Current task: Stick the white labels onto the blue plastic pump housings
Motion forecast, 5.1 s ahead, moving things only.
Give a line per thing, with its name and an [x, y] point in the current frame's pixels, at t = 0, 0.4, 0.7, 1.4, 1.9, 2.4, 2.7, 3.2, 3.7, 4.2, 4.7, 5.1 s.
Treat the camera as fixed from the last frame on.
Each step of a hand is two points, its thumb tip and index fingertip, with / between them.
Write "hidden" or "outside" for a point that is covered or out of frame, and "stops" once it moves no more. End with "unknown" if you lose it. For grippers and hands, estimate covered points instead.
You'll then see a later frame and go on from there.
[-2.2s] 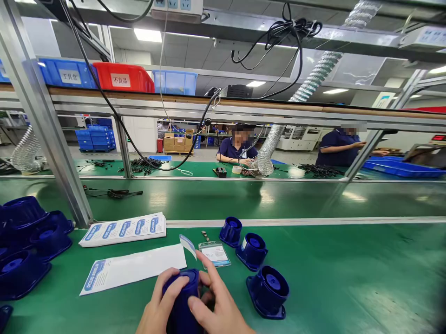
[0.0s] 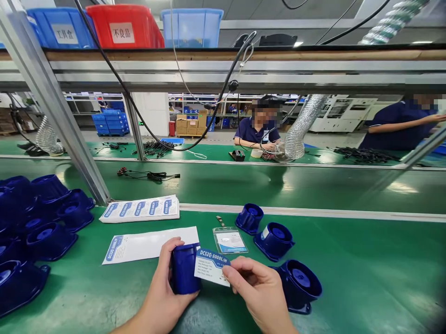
white and blue label: [213, 266] [209, 277] [208, 281] [208, 283] [207, 282] stops
left hand: [198, 286]/[181, 243] [202, 293]/[186, 247] [203, 295]/[188, 248] stops
right hand: [222, 268]/[224, 275] [216, 271]/[222, 283] [215, 275]/[221, 288] [215, 278]/[220, 288] [215, 275]/[221, 287] [216, 275]/[223, 288] [214, 275]/[221, 287] stops

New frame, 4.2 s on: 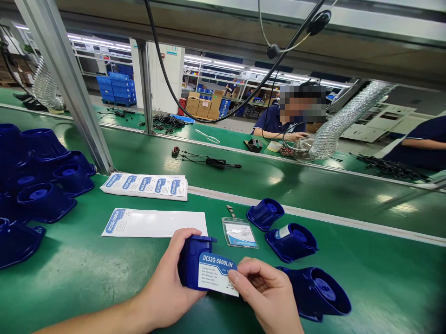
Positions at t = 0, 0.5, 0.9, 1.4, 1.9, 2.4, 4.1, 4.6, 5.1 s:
white and blue label: [218, 274] [218, 273] [218, 273] [217, 271] [215, 269] [219, 283] hidden [208, 256] [207, 260]
left hand: [209, 288]/[200, 237] [211, 288]/[200, 237] [210, 289]/[200, 237] [208, 289]/[198, 236] [209, 288]/[196, 234] [198, 275]/[212, 251] unknown
right hand: [228, 269]/[234, 282] [228, 269]/[233, 282] [228, 268]/[233, 280] [227, 267]/[232, 281] [229, 258]/[230, 260] [208, 275]/[213, 239] unknown

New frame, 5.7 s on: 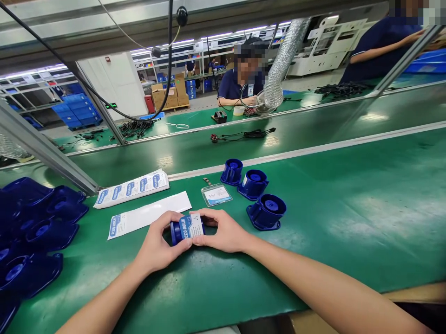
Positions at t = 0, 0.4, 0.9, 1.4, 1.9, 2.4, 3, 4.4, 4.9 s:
blue plastic pump housing: [186, 228] [186, 231] [185, 233] [183, 231] [186, 240] [188, 242] [181, 286] [186, 230] [187, 230]
white and blue label: [192, 225] [192, 228] [191, 231] [190, 230] [192, 238] [193, 241] [184, 290] [193, 229] [193, 231]
left hand: [191, 240]/[184, 226] [191, 241]/[182, 228] [192, 243]/[179, 234] [193, 239]/[184, 221] [194, 233]/[185, 213] [192, 222]/[185, 203] [172, 210]/[182, 213] [190, 237]/[186, 213] [189, 236]/[190, 214]
right hand: [193, 245]/[188, 218] [195, 245]/[188, 217] [195, 248]/[188, 221] [194, 243]/[187, 221] [194, 236]/[189, 223] [192, 228]/[189, 223] [186, 243]/[182, 225] [195, 240]/[190, 221] [197, 233]/[196, 226]

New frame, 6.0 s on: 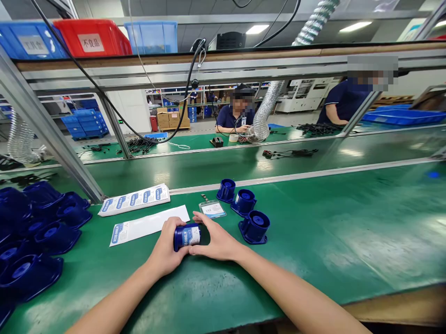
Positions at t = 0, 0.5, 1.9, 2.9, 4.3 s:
left hand: [188, 244]/[185, 226] [189, 245]/[186, 227] [191, 243]/[184, 229] [193, 238]/[184, 229] [181, 224]/[186, 231]
right hand: [190, 249]/[193, 212] [195, 230]/[189, 225] [192, 248]/[188, 221] [193, 238]/[188, 221] [187, 226]/[192, 234]

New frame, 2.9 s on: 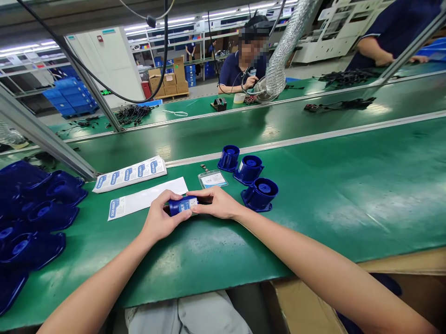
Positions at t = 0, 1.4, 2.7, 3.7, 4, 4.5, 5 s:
blue plastic pump housing: [182, 206] [185, 213] [183, 218] [186, 209] [186, 207] [188, 205] [183, 208]
white and blue label: [187, 205] [186, 215] [185, 222] [182, 218] [180, 209] [182, 211] [179, 214]
left hand: [190, 210]/[181, 202] [176, 197]/[183, 204] [178, 208]/[181, 188] [172, 201]/[170, 184] [180, 205]/[169, 183] [177, 211]/[177, 183] [182, 203]/[179, 192]
right hand: [191, 210]/[185, 193] [183, 198]/[190, 206] [193, 206]/[190, 197] [188, 211]/[186, 186] [190, 209]/[188, 184] [193, 205]/[190, 180] [187, 208]/[185, 188]

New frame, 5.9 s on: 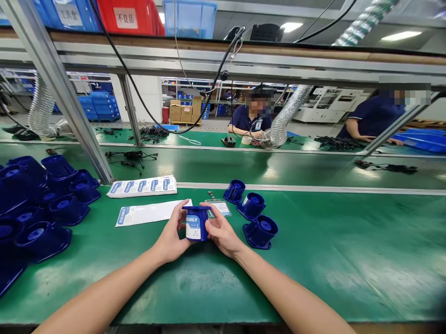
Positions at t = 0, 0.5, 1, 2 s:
left hand: [200, 240]/[189, 203] [200, 239]/[188, 205] [192, 233]/[190, 212] [195, 235]/[188, 215]

